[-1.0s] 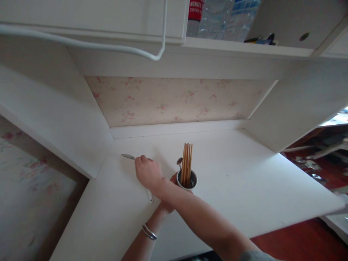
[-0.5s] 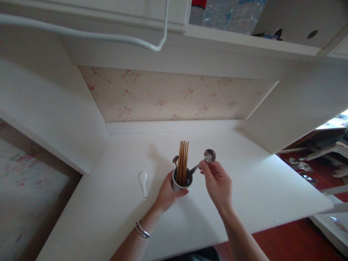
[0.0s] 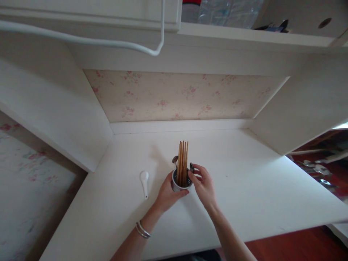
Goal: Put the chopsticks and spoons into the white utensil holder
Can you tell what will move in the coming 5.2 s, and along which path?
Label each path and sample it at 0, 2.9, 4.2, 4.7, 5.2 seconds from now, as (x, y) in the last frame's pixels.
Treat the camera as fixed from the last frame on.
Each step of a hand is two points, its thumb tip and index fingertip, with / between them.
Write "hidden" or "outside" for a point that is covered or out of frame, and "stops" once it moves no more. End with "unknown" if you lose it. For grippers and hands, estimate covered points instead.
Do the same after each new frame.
white perforated utensil holder: (182, 182) (221, 160) (232, 159) stops
bunch of wooden chopsticks: (183, 162) (232, 143) (245, 141) stops
larger metal spoon: (192, 169) (239, 154) (251, 153) stops
smaller metal spoon: (175, 161) (225, 140) (238, 139) stops
white ceramic spoon: (145, 181) (229, 159) (242, 155) stops
left hand: (189, 191)/(181, 171) (169, 183)/(169, 184) (168, 185)/(169, 185) (178, 182)/(179, 182) (175, 180)/(175, 189)
right hand: (190, 172)/(191, 166) (218, 161)/(226, 154) (237, 171)/(255, 165) (190, 193)/(185, 191) (178, 190)/(174, 193)

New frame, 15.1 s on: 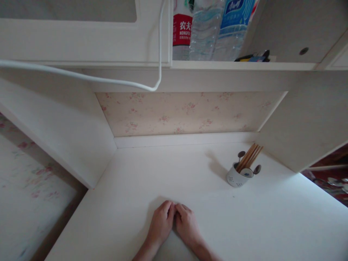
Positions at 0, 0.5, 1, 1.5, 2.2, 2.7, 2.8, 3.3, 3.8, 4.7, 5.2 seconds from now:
white perforated utensil holder: (237, 178) (237, 178) (237, 178) (237, 178) (237, 178) (237, 178) (237, 178) (237, 178) (238, 175) (170, 231) (167, 241)
bunch of wooden chopsticks: (249, 157) (249, 157) (249, 157) (249, 157) (249, 157) (249, 157) (249, 157) (249, 157) (249, 157) (152, 199) (151, 195)
smaller metal spoon: (241, 155) (241, 155) (241, 155) (241, 155) (241, 155) (241, 155) (241, 155) (241, 155) (241, 154) (150, 196) (145, 188)
left hand: (174, 203)/(177, 210) (173, 204)/(177, 209) (173, 205)/(176, 211) (173, 207)/(176, 213) (172, 207)/(176, 214) (172, 208)/(176, 213) (172, 207)/(176, 214) (175, 207)/(177, 215) (175, 208)/(177, 215) (149, 190)/(161, 184) (140, 183)/(149, 181)
right hand: (178, 210)/(172, 214) (178, 210)/(172, 214) (178, 211)/(172, 214) (179, 211)/(173, 215) (178, 212)/(173, 217) (178, 212)/(172, 216) (178, 213)/(172, 217) (202, 201)/(200, 199) (229, 178)/(246, 174) (179, 220)/(162, 231) (176, 228)/(156, 246)

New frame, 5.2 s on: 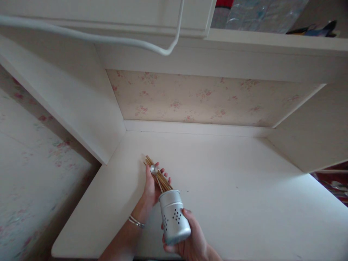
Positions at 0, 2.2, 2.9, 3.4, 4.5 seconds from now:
white perforated utensil holder: (174, 217) (191, 193) (173, 136) hidden (169, 134)
bunch of wooden chopsticks: (160, 177) (150, 146) stops
smaller metal spoon: (154, 170) (134, 144) stops
left hand: (150, 165)/(158, 165) (135, 152)/(132, 149) (143, 188)/(142, 186) (143, 188)/(143, 187) (183, 184)/(181, 192)
right hand: (182, 207)/(164, 219) (196, 195)/(186, 191) (169, 142)/(176, 136) unknown

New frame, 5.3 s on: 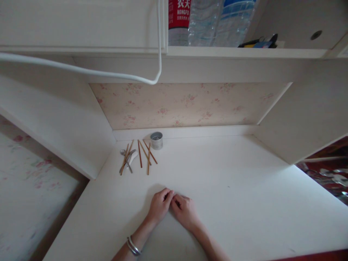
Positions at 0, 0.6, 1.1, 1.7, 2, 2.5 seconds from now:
left hand: (173, 191)/(173, 200) (173, 192)/(173, 199) (173, 192)/(173, 200) (173, 192)/(174, 200) (173, 192)/(173, 200) (151, 159)/(147, 154)

